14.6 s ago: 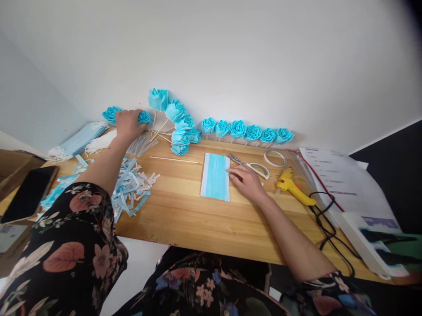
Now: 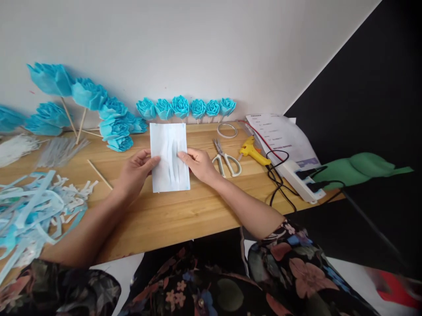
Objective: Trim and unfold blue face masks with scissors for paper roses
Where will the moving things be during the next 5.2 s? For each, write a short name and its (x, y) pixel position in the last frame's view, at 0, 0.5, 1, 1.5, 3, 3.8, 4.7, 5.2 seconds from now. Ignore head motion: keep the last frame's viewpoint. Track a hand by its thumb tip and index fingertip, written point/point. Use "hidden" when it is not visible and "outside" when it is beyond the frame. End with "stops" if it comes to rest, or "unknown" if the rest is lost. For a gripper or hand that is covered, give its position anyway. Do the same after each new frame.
blue and white face mask: (169, 157) (170, 168) (164, 167) (168, 175) (162, 155) (170, 139) (168, 153) (164, 152)
left hand: (162, 158)/(161, 153) (163, 158)/(162, 164) (154, 152)/(155, 163) (159, 156)/(164, 165) (149, 149)/(151, 156) (158, 158)/(159, 152) (147, 150)/(147, 153) (140, 143)/(142, 149)
right hand: (178, 153)/(190, 164) (178, 152)/(183, 162) (181, 149)/(182, 160) (182, 148)/(185, 164) (179, 151)/(178, 159) (180, 149)/(185, 158) (188, 141)/(188, 138) (187, 143)/(186, 144)

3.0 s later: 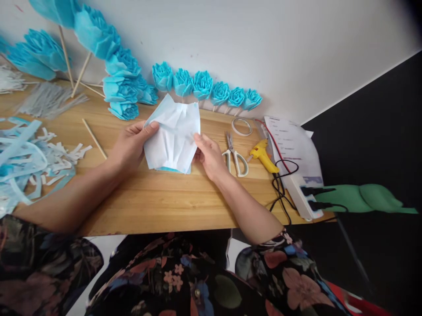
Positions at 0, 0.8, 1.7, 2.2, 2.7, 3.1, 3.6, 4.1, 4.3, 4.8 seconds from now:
blue and white face mask: (172, 134) (185, 118) (179, 134) (176, 132) (182, 133) (181, 131) (181, 129) (180, 125) (176, 120) (180, 127)
left hand: (160, 123)/(160, 132) (168, 136)/(169, 131) (158, 124)/(156, 128) (151, 114)/(151, 122) (163, 128)/(159, 137) (154, 119)/(160, 123) (165, 131)/(163, 120) (160, 125)/(158, 115) (157, 122)/(154, 111) (167, 137)/(165, 119)
right hand: (194, 134)/(189, 143) (195, 133)/(196, 144) (207, 127)/(205, 123) (204, 128)/(201, 129) (214, 125)/(210, 127) (218, 124)/(212, 125) (216, 123)/(207, 121) (212, 125)/(208, 123) (200, 132)/(202, 125) (205, 130)/(205, 127)

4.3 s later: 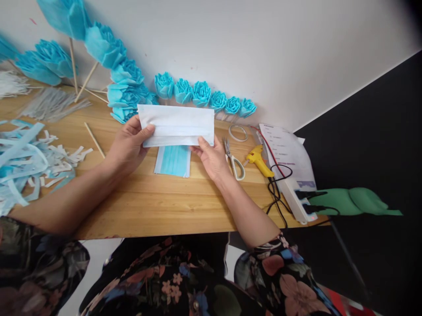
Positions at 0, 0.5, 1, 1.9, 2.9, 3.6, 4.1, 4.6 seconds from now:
blue and white face mask: (177, 126) (180, 131) (187, 135) (188, 136) (186, 155) (178, 155) (178, 154) (178, 164)
left hand: (159, 126)/(156, 117) (167, 141)/(166, 125) (174, 148)/(172, 134) (171, 148)/(169, 130) (175, 150)/(183, 148) unknown
right hand: (199, 137)/(200, 130) (204, 135)/(204, 133) (193, 141)/(194, 133) (192, 141)/(192, 137) (188, 149)/(186, 144) (194, 142)/(202, 157) (199, 138)/(195, 148) (190, 145)/(187, 151)

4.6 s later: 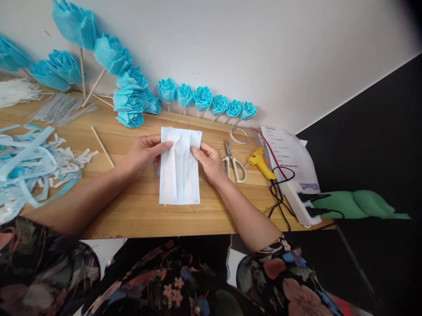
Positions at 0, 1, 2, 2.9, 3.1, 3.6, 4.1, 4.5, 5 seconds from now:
blue and white face mask: (180, 166) (179, 160) (187, 144) (176, 152) (178, 150) (173, 166) (191, 155) (182, 137) (174, 147)
right hand: (192, 147)/(189, 153) (195, 144)/(194, 154) (202, 138)/(197, 143) (199, 139)/(198, 150) (199, 139)/(197, 149) (189, 148)/(186, 150) (213, 131)/(207, 140) (203, 138)/(197, 145) (192, 145)/(192, 156)

